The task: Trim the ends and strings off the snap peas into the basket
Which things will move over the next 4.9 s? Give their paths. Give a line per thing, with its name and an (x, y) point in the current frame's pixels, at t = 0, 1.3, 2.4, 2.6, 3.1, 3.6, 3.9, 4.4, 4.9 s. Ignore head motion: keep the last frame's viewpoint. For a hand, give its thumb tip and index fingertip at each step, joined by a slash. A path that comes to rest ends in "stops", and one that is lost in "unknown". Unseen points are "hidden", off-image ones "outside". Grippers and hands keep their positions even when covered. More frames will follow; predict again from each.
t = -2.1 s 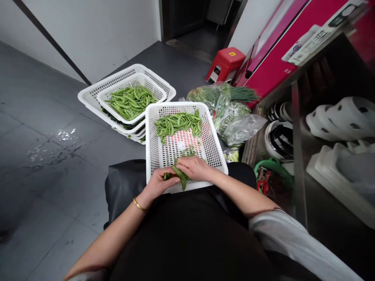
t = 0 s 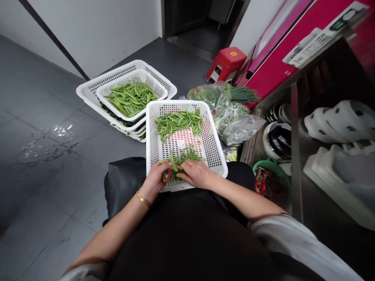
handful of snap peas: (164, 173) (167, 178) (164, 165) (150, 157) (157, 160) (168, 170) (168, 178) (172, 178) (150, 161)
green snap pea pod: hidden hidden hidden hidden (179, 131) (175, 171) (174, 167) (178, 175) hidden
left hand: (173, 163)/(169, 167) (177, 168)/(173, 171) (173, 162)/(169, 168) (155, 151)/(156, 152) (166, 156)/(164, 159) (178, 163)/(176, 165) (179, 171)/(179, 169) (182, 182)/(178, 181) (152, 153)/(155, 152)
right hand: (179, 172)/(183, 169) (183, 168)/(184, 170) (179, 161)/(181, 165) (186, 169)/(190, 167) (182, 135)/(184, 136) (175, 176)/(180, 176) (197, 157)/(197, 163) (182, 174)/(184, 176) (186, 166)/(186, 161)

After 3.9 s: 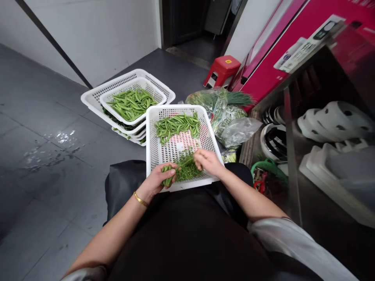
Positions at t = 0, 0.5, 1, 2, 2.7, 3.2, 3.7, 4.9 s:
handful of snap peas: (167, 176) (171, 176) (150, 161) (163, 167) (165, 166) (157, 161) (171, 175) (164, 170)
green snap pea pod: (173, 166) (176, 174) hidden hidden hidden hidden hidden hidden
green snap pea pod: hidden hidden hidden hidden (173, 164) (171, 161) (175, 176) hidden
left hand: (177, 170)/(178, 169) (180, 180)/(177, 180) (151, 153)/(154, 153) (174, 162)/(173, 163) (173, 162)/(169, 163) (168, 163)/(168, 156) (179, 178)/(175, 179) (172, 161)/(171, 163)
right hand: (194, 156)/(195, 162) (180, 173)/(183, 175) (185, 167)/(185, 161) (181, 174)/(185, 174) (181, 157)/(183, 158) (176, 168)/(179, 169) (175, 170)/(179, 173) (177, 171)/(173, 170)

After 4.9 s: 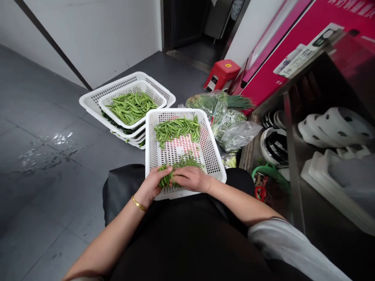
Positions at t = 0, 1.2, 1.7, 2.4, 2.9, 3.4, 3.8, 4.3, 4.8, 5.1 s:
handful of snap peas: (165, 177) (161, 173) (169, 175) (150, 166) (166, 172) (164, 187) (163, 177) (161, 174) (168, 177) (141, 164)
green snap pea pod: (171, 178) (172, 166) (174, 172) hidden hidden hidden hidden hidden hidden hidden
green snap pea pod: hidden hidden hidden hidden (176, 175) (174, 184) (171, 173) (172, 167) (175, 173) hidden
left hand: (173, 168)/(171, 170) (170, 169)/(167, 170) (181, 180)/(177, 180) (155, 158)/(156, 159) (177, 168)/(175, 169) (176, 185)/(178, 184) (172, 168)/(171, 169) (170, 168)/(170, 165) (180, 180)/(178, 177) (147, 156)/(146, 157)
right hand: (178, 179)/(173, 178) (181, 163)/(181, 168) (175, 171)/(177, 172) (172, 142)/(173, 141) (180, 175)/(182, 180) (184, 176)/(187, 178) (189, 170)/(191, 174) (176, 168)/(178, 172) (177, 173)/(179, 174) (188, 167)/(189, 168)

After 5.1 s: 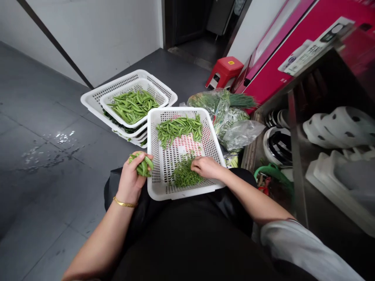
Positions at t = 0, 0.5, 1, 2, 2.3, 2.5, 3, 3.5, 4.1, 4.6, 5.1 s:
handful of snap peas: (142, 165) (152, 169) (163, 178) (156, 170) (158, 173) (162, 177) (143, 163) (152, 166) (166, 188) (155, 172) (156, 175)
green snap pea pod: hidden hidden (172, 181) (167, 165) (171, 167) (173, 166) hidden hidden hidden hidden hidden
green snap pea pod: hidden hidden hidden hidden hidden hidden hidden (180, 140) (179, 190) (167, 167) (177, 173)
left hand: (149, 156)/(148, 157) (159, 162)/(160, 160) (175, 171)/(172, 171) (165, 162)/(161, 163) (170, 166)/(169, 166) (170, 169)/(168, 166) (153, 155)/(151, 156) (161, 159)/(161, 157) (180, 181)/(178, 182) (166, 165)/(164, 165) (170, 172)/(168, 164)
right hand: (190, 168)/(190, 168) (174, 144)/(172, 143) (185, 171)/(178, 167) (197, 158)/(196, 156) (178, 166)/(180, 170) (185, 162)/(187, 169) (188, 169)/(189, 172) (182, 143)/(184, 142) (179, 174)/(182, 176) (194, 162)/(193, 161) (182, 172)/(190, 177)

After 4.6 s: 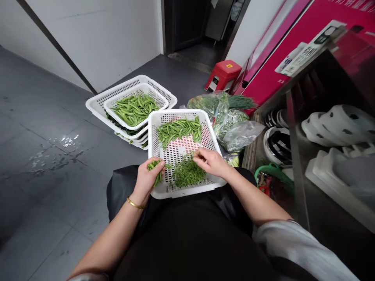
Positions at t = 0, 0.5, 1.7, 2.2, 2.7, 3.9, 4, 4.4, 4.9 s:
handful of snap peas: (155, 171) (157, 174) (152, 171) (158, 176) (162, 169) (171, 185) (163, 175) (120, 101) hidden
green snap pea pod: (167, 166) (177, 171) hidden hidden hidden hidden hidden hidden hidden
green snap pea pod: hidden hidden hidden hidden (169, 158) (177, 189) (171, 181) hidden hidden
left hand: (166, 164)/(164, 164) (170, 170)/(168, 163) (160, 162)/(159, 163) (167, 166)/(163, 169) (169, 161)/(168, 161) (179, 187)/(179, 182) (169, 173)/(167, 169) (110, 82)/(115, 90) (143, 137)/(148, 138)
right hand: (192, 161)/(192, 160) (181, 170)/(189, 175) (167, 147)/(167, 147) (167, 147)/(165, 146) (178, 160)/(177, 159) (181, 176)/(183, 182) (184, 171)/(183, 177) (177, 180)/(174, 174) (174, 146)/(171, 145)

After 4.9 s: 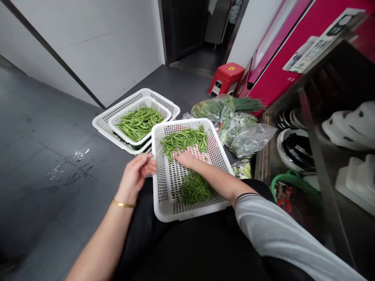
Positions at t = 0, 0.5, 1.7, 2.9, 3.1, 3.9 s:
green snap pea pod: hidden hidden (186, 183) (183, 190) (182, 185) (175, 185)
left hand: (147, 156)/(152, 155) (173, 180)/(176, 180) (191, 181)/(188, 181) (185, 184)/(180, 185) (187, 188)/(180, 187) (182, 187)/(177, 187)
right hand: (181, 158)/(177, 157) (185, 163)/(183, 162) (190, 174)/(189, 173) (202, 183)/(206, 184) (203, 181)/(201, 176) (187, 190)/(189, 191)

